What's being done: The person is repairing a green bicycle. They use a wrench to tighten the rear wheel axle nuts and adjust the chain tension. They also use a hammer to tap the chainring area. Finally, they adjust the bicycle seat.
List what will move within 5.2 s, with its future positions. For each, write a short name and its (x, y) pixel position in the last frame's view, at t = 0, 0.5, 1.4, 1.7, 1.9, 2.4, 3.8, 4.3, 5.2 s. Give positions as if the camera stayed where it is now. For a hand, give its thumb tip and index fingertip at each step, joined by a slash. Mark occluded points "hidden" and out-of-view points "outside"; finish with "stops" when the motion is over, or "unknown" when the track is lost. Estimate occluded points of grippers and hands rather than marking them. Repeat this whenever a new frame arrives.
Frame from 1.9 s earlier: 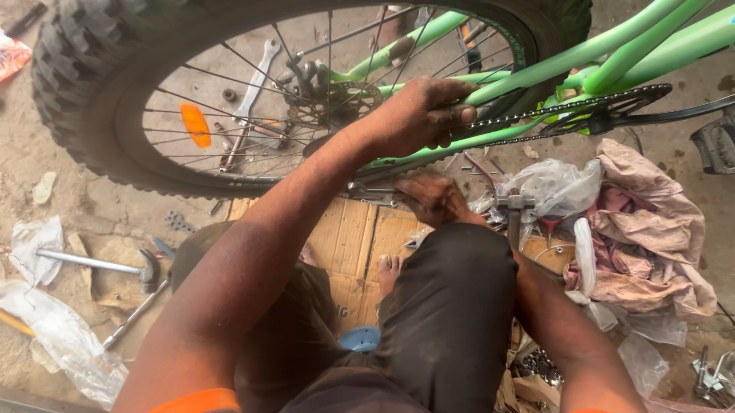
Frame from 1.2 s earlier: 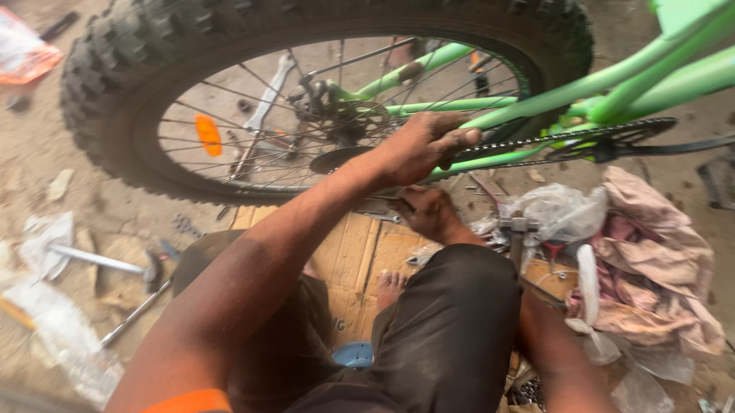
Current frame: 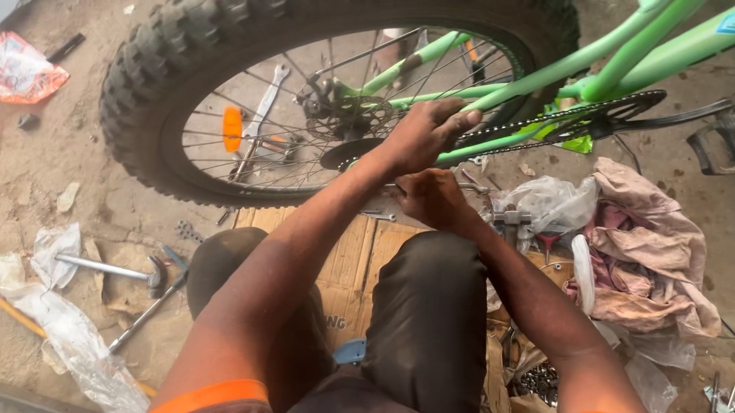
green bicycle: (546, 92) (577, 96) (568, 84) (571, 93) (572, 102) (599, 81) (573, 92) (557, 101) (577, 77)
left hand: (478, 115)/(475, 113) (466, 150)/(450, 148) (481, 123)/(470, 120) (484, 132)/(463, 133) (480, 142)/(458, 146) (482, 153)/(458, 153) (449, 125)/(428, 147) (432, 112)/(418, 125) (451, 86)/(427, 100)
right hand: (395, 192)/(400, 186) (438, 206)/(436, 207) (400, 189)/(412, 189) (409, 196)/(420, 191) (439, 204)/(439, 200) (452, 206)/(444, 203) (663, 174)/(727, 147) (575, 199)/(615, 191) (700, 149)/(732, 144)

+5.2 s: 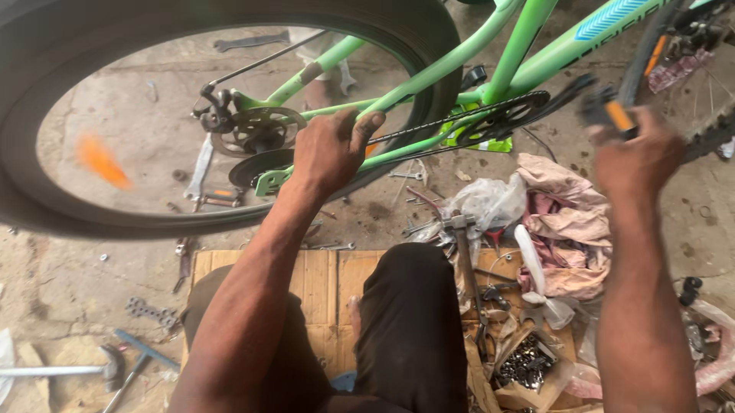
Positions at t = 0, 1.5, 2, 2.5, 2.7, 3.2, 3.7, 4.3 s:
left hand: (378, 118)/(360, 132) (368, 114)/(356, 119) (380, 119)/(367, 130) (369, 114)/(345, 136) (375, 113)/(353, 138) (357, 109)/(336, 133) (375, 113)/(360, 130) (379, 104)/(356, 129)
right hand: (591, 133)/(612, 125) (427, 200)/(441, 190) (582, 147)/(600, 131) (527, 166)/(548, 155) (587, 136)/(613, 126) (498, 176)/(515, 165) (447, 198)/(461, 196) (479, 175)/(493, 169)

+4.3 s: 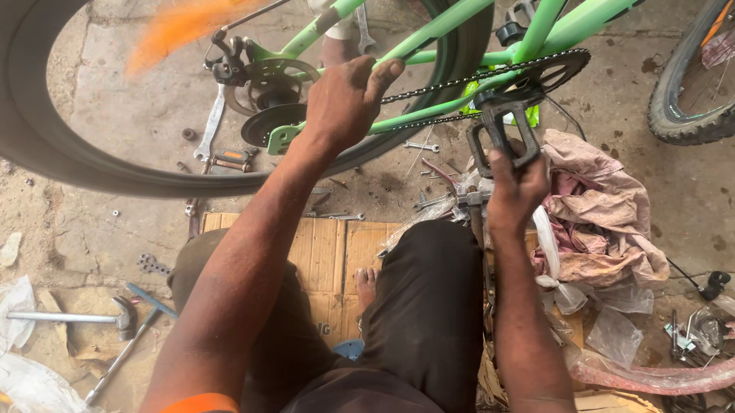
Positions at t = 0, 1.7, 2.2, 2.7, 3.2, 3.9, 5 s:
green bicycle: (511, 55) (407, 108) (455, 74) (496, 54) (517, 55) (509, 29) (539, 9)
silver wrench: hidden hidden (334, 182) (345, 164) (338, 126) (325, 54) hidden
left hand: (398, 65)/(373, 93) (403, 72)/(395, 69) (395, 70)/(396, 91) (390, 75)/(389, 89) (400, 124)/(382, 138) (297, 72)/(286, 63) (268, 112)/(286, 119)
right hand: (501, 149)/(517, 144) (391, 270)/(393, 257) (343, 192)/(347, 180) (341, 169)/(349, 159) (379, 182)/(380, 182) (351, 115)/(361, 122) outside

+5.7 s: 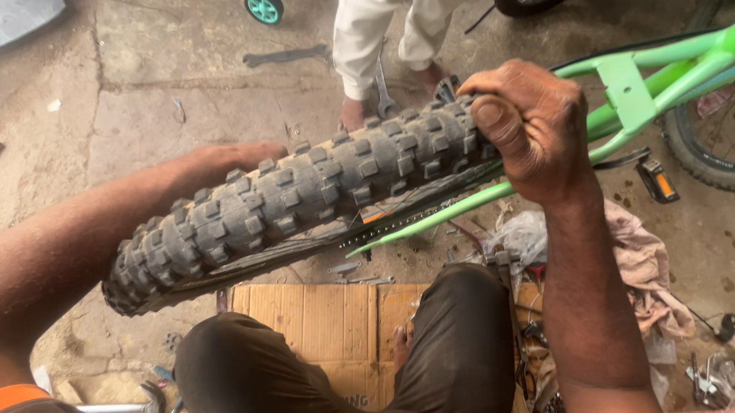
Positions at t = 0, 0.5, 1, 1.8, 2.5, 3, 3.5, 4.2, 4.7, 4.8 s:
green bicycle: (597, 126) (596, 133) (568, 140) (557, 137) (573, 142) (545, 238) stops
silver wrench: hidden hidden (257, 154) (286, 162) (282, 168) (276, 176) (413, 162) (394, 238) stops
left hand: (278, 185)/(280, 188) (284, 179)/(286, 183) (302, 189)/(303, 186) (308, 192)/(309, 195) (182, 111)/(189, 110) (261, 213)/(265, 187) (367, 249)/(367, 228) (346, 235)/(344, 215) (429, 211)/(451, 199) (463, 197)/(460, 185)
right hand: (492, 112)/(468, 98) (490, 125)/(473, 113) (394, 144)/(402, 122) (415, 158)/(418, 135) (374, 109)/(384, 106) (338, 229)/(312, 185) (416, 161)/(413, 152) (390, 218)/(398, 197) (440, 191)/(437, 179) (445, 176)/(449, 168)

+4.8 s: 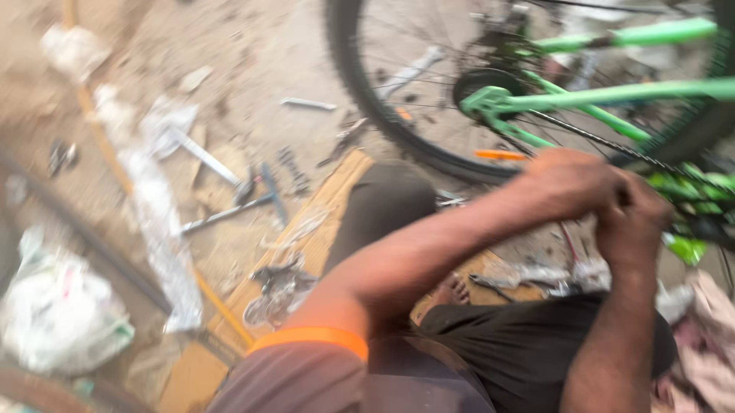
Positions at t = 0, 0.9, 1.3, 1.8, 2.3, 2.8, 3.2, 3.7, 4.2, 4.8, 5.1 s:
wooden-handled hammer: hidden hidden hidden hidden (556, 287) (537, 295) (558, 301) (554, 325) (554, 325) hidden hidden
blue-handled pliers: hidden hidden hidden hidden (417, 359) (429, 363) (457, 367) (556, 289) (576, 280) (592, 303) (593, 278)
pink cloth rag: (701, 344) (701, 344) (701, 344) (701, 344) (701, 344) (701, 344) (701, 344) (675, 388) (640, 378) (408, 378) outside
left hand: (601, 211)/(603, 200) (561, 102)/(576, 93) (602, 147)/(607, 141) (602, 342)/(605, 333) (540, 325)/(542, 320) (535, 340)/(536, 334) (547, 342)/(546, 324) (614, 275)/(609, 274) (597, 290)/(597, 282) (611, 316)/(610, 309) (598, 294)/(600, 287)
right hand: (596, 183)/(605, 178) (653, 190)/(664, 182) (705, 201)/(722, 193) (461, 283)/(462, 278) (394, 388)/(395, 382) (414, 354)/(432, 374) (447, 353)/(452, 346) (601, 340)/(607, 353) (579, 321)/(579, 333) (358, 367)/(357, 369) outside

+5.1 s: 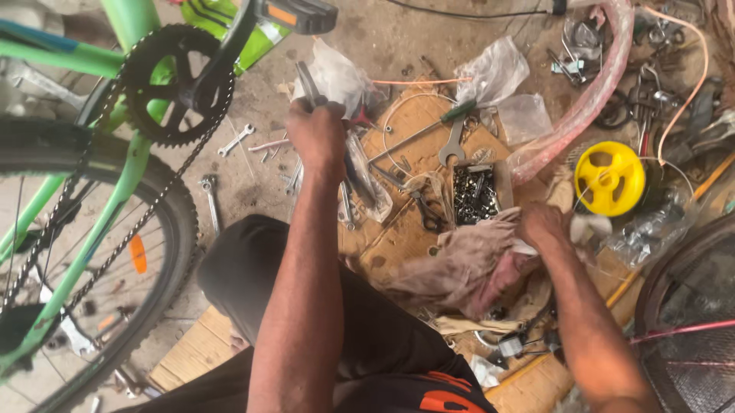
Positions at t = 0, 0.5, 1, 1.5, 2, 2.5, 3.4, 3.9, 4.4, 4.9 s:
blue-handled pliers: (318, 109) (308, 145) (207, 255) (278, 238) (342, 224) (144, 185) (173, 241) (59, 363) (55, 354) outside
pink cloth rag: (477, 266) (509, 245) stops
left hand: (334, 109)/(328, 102) (318, 128)/(313, 114) (191, 236)/(162, 246) (266, 212)/(248, 212) (281, 384)/(274, 385) outside outside outside outside outside
right hand: (512, 220)/(519, 210) (321, 173)/(321, 115) (246, 262)/(222, 262) (285, 261)/(291, 255) (370, 247)/(346, 226) (169, 237)/(163, 217) (130, 236)/(139, 232) (33, 314)/(38, 324) (46, 303)/(53, 312) outside

